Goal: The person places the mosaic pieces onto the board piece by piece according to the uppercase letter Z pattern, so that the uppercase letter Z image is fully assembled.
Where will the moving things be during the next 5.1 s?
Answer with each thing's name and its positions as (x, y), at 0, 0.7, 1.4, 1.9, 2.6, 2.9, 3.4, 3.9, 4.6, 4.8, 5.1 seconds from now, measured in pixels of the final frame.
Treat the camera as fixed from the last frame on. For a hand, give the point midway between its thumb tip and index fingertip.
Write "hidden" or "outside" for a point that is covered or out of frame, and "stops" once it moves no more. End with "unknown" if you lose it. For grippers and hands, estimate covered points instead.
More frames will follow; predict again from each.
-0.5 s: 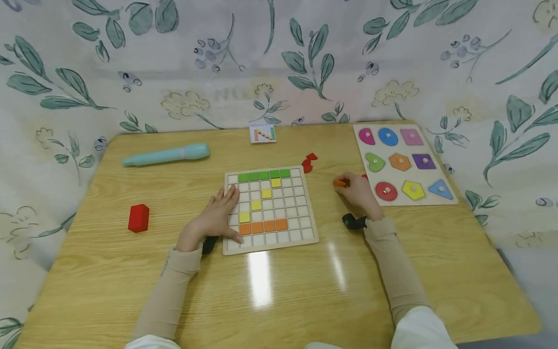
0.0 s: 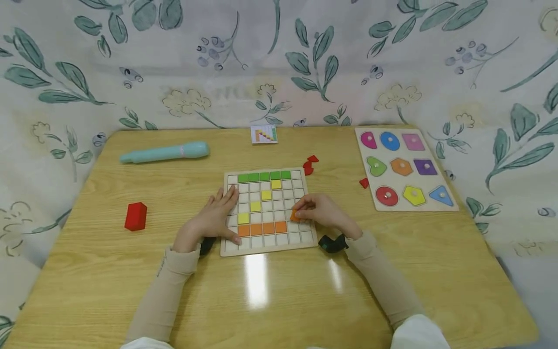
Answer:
orange square mosaic tile: (296, 215) (291, 226) stops
red quarter-circle mosaic tile: (364, 182) (364, 182) (362, 183) (333, 171) (297, 176) (284, 183) stops
red quarter-circle mosaic tile: (309, 172) (309, 172) (309, 172) (309, 172) (307, 171) (307, 171) (306, 171) (309, 174) (295, 174) (291, 174) (282, 184)
right hand: (290, 213) (299, 204) (359, 180) (324, 172) (295, 171) (282, 180) (301, 167) (301, 174) (287, 175) (281, 176) (276, 187)

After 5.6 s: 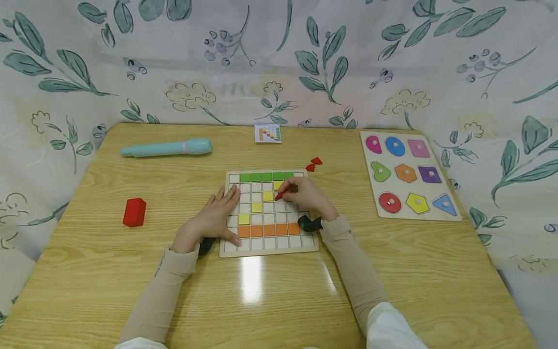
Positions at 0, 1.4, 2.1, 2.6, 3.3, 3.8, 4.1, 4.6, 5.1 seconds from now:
red quarter-circle mosaic tile: (316, 161) (316, 161) (316, 161) (316, 161) (319, 171) (319, 181) stops
red quarter-circle mosaic tile: (310, 168) (310, 168) (310, 168) (310, 168) (313, 175) (314, 186) (316, 191) (319, 194) (321, 198)
right hand: (275, 196) (277, 198) (274, 202) (272, 194) (311, 173) (314, 179) (311, 183) (306, 182) (307, 180)

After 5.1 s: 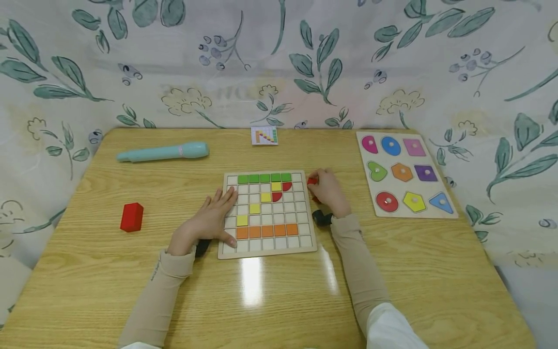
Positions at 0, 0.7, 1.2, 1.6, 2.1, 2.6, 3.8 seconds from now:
red quarter-circle mosaic tile: (312, 180) (279, 193) (265, 208) stops
red quarter-circle mosaic tile: (316, 200) (316, 200) (316, 200) (316, 200) (316, 200) (318, 183) (271, 199)
right hand: (304, 181) (275, 190) (259, 206) (267, 196) (313, 196) (307, 184) (258, 204)

